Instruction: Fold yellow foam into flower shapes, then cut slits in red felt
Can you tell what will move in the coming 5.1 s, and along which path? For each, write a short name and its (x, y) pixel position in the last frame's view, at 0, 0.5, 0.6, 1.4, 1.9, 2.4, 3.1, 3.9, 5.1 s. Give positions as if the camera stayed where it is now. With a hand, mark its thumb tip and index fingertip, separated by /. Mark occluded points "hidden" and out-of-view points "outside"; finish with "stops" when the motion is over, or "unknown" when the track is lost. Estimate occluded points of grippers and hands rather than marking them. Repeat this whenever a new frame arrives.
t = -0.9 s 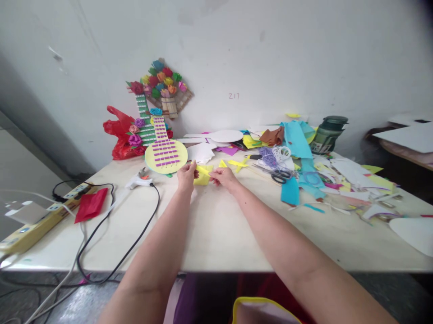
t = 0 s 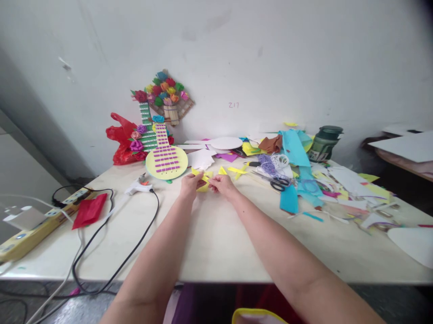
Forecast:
small folded yellow petal: (205, 177) (205, 178) (204, 177) (227, 162) (225, 173) stops
yellow square sheet: (203, 188) (203, 188) (203, 188) (203, 188) (203, 188) (203, 188) (201, 179) (207, 177) (205, 186)
left hand: (205, 172)/(203, 174) (200, 168)/(202, 172) (198, 168)/(201, 172) (192, 169)/(192, 172) (194, 180)/(192, 179) (187, 180)/(186, 179) (195, 178)/(190, 179) (201, 176)/(197, 177) unknown
right hand: (207, 180)/(209, 183) (209, 180)/(210, 183) (207, 180)/(210, 183) (230, 169)/(228, 166) (230, 171)/(228, 169) (212, 186)/(207, 186) (212, 185)/(208, 186) (216, 172)/(216, 174) (213, 180)/(213, 179)

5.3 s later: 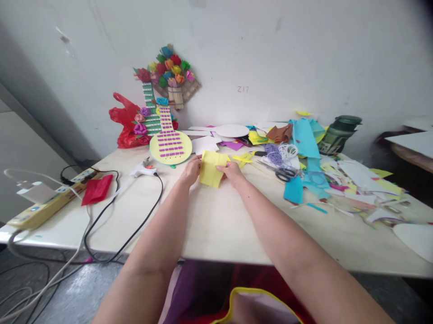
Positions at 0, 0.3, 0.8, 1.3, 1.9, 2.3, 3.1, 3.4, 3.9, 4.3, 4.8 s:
yellow square sheet: (212, 168) (211, 170) (210, 167) (210, 171) (211, 182) stops
left hand: (205, 161)/(208, 157) (206, 160)/(204, 160) (202, 158)/(202, 162) (204, 162)/(201, 166) (209, 171)/(207, 173) (208, 171)/(207, 171) (205, 168)/(206, 167) (207, 168)/(208, 168) (209, 170)/(210, 168) (209, 172)/(208, 170) (213, 172)/(209, 174)
right hand: (216, 167)/(217, 166) (215, 167)/(216, 167) (216, 166)/(217, 166) (228, 153)/(222, 161) (218, 170)/(219, 168) (218, 171)/(218, 168) (224, 168)/(219, 166) (219, 167)/(219, 166) stops

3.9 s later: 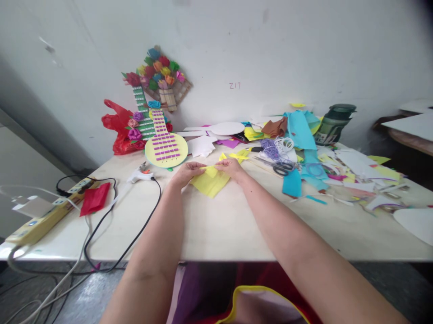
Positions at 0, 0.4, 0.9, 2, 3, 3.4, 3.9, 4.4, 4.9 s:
yellow square sheet: (210, 181) (211, 182) (210, 184) (212, 167) (212, 176) stops
thin wooden stick: (203, 167) (204, 168) (208, 170) hidden (196, 185) (195, 187) (194, 186) hidden hidden
left hand: (206, 171)/(207, 168) (206, 172)/(205, 170) (209, 172)/(206, 174) (205, 160)/(203, 163) (206, 160)/(203, 168) (204, 157)/(204, 166) (207, 161)/(204, 168) (205, 162)/(203, 167) (203, 162)/(201, 167)
right hand: (215, 167)/(215, 166) (215, 167)/(215, 167) (213, 169)/(213, 169) (210, 163)/(210, 161) (207, 174)/(209, 169) (208, 174)/(209, 168) (209, 170)/(210, 166) (210, 168)/(211, 164) (211, 165)/(208, 160)

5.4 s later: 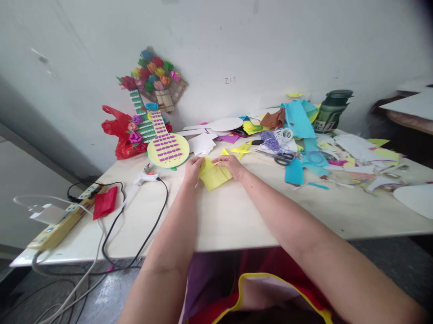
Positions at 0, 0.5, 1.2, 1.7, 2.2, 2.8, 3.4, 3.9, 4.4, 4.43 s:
left hand: (205, 160)/(203, 164) (205, 155)/(204, 164) (207, 158)/(205, 165) (209, 158)/(207, 164) (212, 160)/(209, 165) (214, 163)/(208, 166) (211, 159)/(208, 165) (212, 162)/(205, 166) stops
right hand: (217, 165)/(212, 162) (214, 162)/(215, 163) (214, 163)/(216, 163) (214, 163)/(217, 164) (213, 164)/(218, 166) (213, 166)/(217, 167) (213, 164)/(217, 166) (215, 160)/(218, 164) (216, 160)/(223, 164) (217, 160)/(223, 164)

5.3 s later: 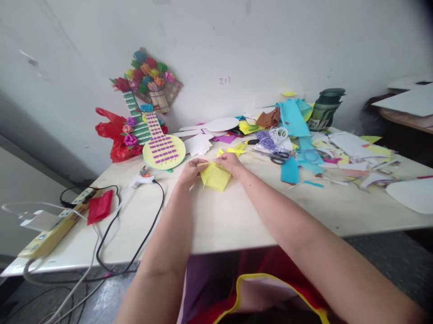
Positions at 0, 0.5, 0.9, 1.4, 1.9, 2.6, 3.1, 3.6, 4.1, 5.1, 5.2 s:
yellow square sheet: (215, 176) (210, 160) (211, 160) (212, 166) (212, 167) (212, 169) (212, 168) (212, 167) (210, 166) (208, 170) (208, 171)
left hand: (209, 166)/(207, 166) (201, 158)/(199, 162) (205, 160)/(203, 161) (205, 161)/(201, 166) stops
right hand: (213, 161)/(216, 162) (214, 153)/(213, 158) (211, 163)/(213, 160) (212, 159)/(214, 162) (211, 160)/(216, 162) (212, 160)/(216, 163) (213, 160)/(218, 162) (212, 161)/(213, 162) (211, 160)/(208, 157) (214, 165)/(205, 165) (214, 165)/(205, 165)

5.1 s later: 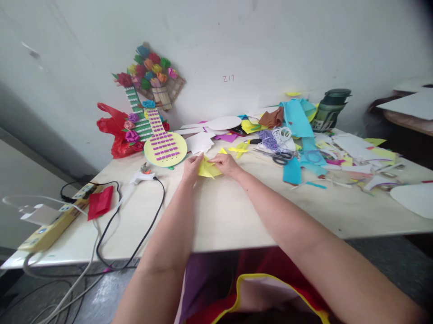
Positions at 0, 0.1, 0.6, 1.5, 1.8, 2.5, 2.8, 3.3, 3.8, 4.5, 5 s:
yellow square sheet: (210, 168) (210, 169) (213, 168) (215, 169) (215, 168) (215, 172) (215, 173) (215, 172) (212, 168) (211, 163) (208, 157)
left hand: (204, 155)/(203, 162) (206, 156)/(203, 162) (207, 156)/(205, 161) (212, 159)/(208, 163) (211, 159)/(208, 162) (210, 157)/(207, 162) (212, 158)/(207, 163) (212, 158)/(206, 163) (207, 155)/(203, 161) (202, 152)/(199, 158) (194, 151)/(195, 158)
right hand: (216, 163)/(206, 164) (216, 163)/(206, 164) (213, 155)/(213, 160) (212, 160)/(215, 163) (214, 155)/(216, 162) (212, 160)/(216, 163) (213, 161)/(216, 164) (212, 161)/(218, 164) (213, 159)/(217, 163) (215, 151)/(217, 159) (208, 158)/(211, 161)

